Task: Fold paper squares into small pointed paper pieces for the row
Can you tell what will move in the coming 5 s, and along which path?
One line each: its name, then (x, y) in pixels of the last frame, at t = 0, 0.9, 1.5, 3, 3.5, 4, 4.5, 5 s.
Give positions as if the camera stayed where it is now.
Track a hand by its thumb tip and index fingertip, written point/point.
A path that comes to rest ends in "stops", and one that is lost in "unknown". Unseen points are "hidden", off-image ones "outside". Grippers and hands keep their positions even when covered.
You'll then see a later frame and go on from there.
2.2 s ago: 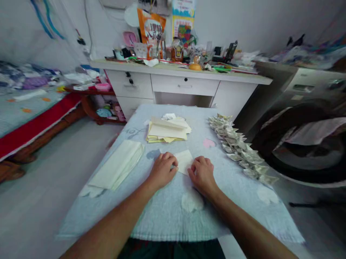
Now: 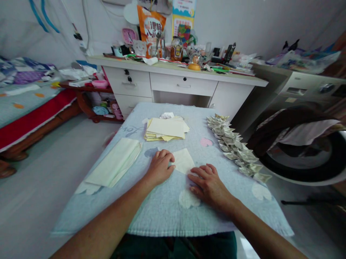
pale yellow folded paper sheet: (182, 160) (181, 159) (179, 158) (177, 171) stops
left hand: (172, 166)/(173, 162) (173, 166)/(175, 149) (175, 168)/(174, 143) (172, 161)/(174, 152) (174, 162)/(175, 159) (174, 163)/(177, 158) (174, 163)/(177, 159) (176, 163)/(179, 165)
right hand: (191, 188)/(187, 178) (183, 164)/(188, 144) (184, 160)/(189, 140) (185, 160)/(184, 159) (185, 166)/(178, 165) (183, 167)/(179, 169) (182, 169)/(179, 171) (182, 170)/(180, 172)

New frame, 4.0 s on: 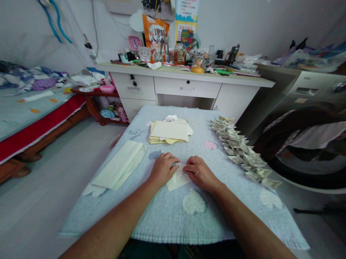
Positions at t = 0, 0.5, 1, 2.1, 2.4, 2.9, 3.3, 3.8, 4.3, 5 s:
left hand: (178, 166)/(181, 162) (178, 166)/(180, 162) (179, 167)/(183, 168) (180, 168)/(182, 167) (180, 168)/(182, 167) (180, 168)/(182, 166) (180, 168)/(182, 167) (180, 167)/(180, 170) (179, 169)/(180, 169) (178, 168)/(182, 162)
right hand: (187, 171)/(182, 173) (186, 172)/(183, 174) (186, 173)/(183, 176) (191, 170)/(182, 168) (189, 170)/(184, 171) (188, 171)/(184, 171) (188, 172)/(183, 169) (186, 172)/(182, 168) (194, 175)/(190, 176) (189, 171)/(191, 167)

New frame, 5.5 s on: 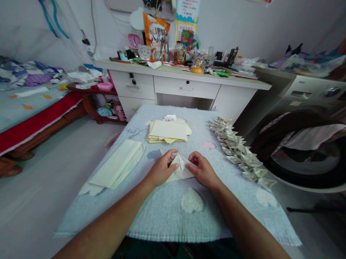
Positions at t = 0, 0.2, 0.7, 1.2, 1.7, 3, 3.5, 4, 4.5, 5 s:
left hand: (177, 165)/(179, 151) (177, 164)/(178, 153) (176, 168)/(180, 166) (175, 178)/(180, 168) (177, 174)/(181, 168) (176, 176)/(179, 167) (176, 176)/(179, 168) (172, 162)/(177, 162) (169, 164)/(174, 161) (170, 167)/(173, 161)
right hand: (186, 165)/(189, 163) (187, 162)/(190, 157) (186, 170)/(183, 168) (183, 178)/(181, 170) (181, 178)/(181, 169) (184, 176)/(181, 171) (182, 178)/(177, 168) stops

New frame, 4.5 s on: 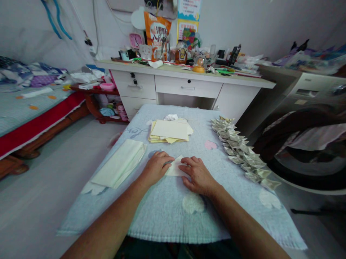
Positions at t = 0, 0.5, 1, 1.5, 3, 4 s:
right hand: (183, 179)/(178, 170) (183, 178)/(177, 169) (184, 174)/(179, 169) (187, 172)/(179, 165) (185, 169)/(178, 166) (189, 167)/(179, 165)

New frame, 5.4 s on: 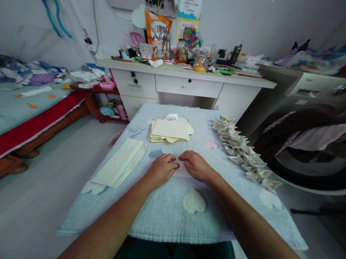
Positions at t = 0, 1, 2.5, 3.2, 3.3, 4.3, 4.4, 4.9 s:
left hand: (176, 169)/(180, 169) (174, 169)/(179, 160) (174, 170)/(179, 163) (174, 170)/(179, 163) (173, 170)/(180, 161) (167, 175)/(173, 170) (166, 176)/(172, 171) (164, 176)/(175, 161)
right hand: (185, 162)/(177, 162) (187, 162)/(177, 156) (187, 160)/(179, 153) (184, 159)/(177, 160) (184, 159)/(177, 160) (184, 160)/(178, 161) stops

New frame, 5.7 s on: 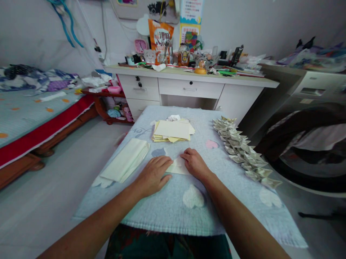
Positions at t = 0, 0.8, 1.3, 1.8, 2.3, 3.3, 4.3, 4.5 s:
pale yellow folded paper sheet: (179, 166) (183, 168) (183, 166) (184, 166) (185, 165) (186, 165) stops
left hand: (170, 176)/(175, 164) (178, 174)/(185, 168) (179, 173)/(184, 169) (179, 174)/(183, 170) (178, 174)/(185, 170) stops
right hand: (186, 160)/(179, 159) (184, 162)/(178, 151) (188, 164)/(185, 157) (187, 165)/(186, 151) (188, 168)/(188, 159) (192, 161)/(186, 160) (200, 168)/(187, 165) (205, 174)/(191, 168)

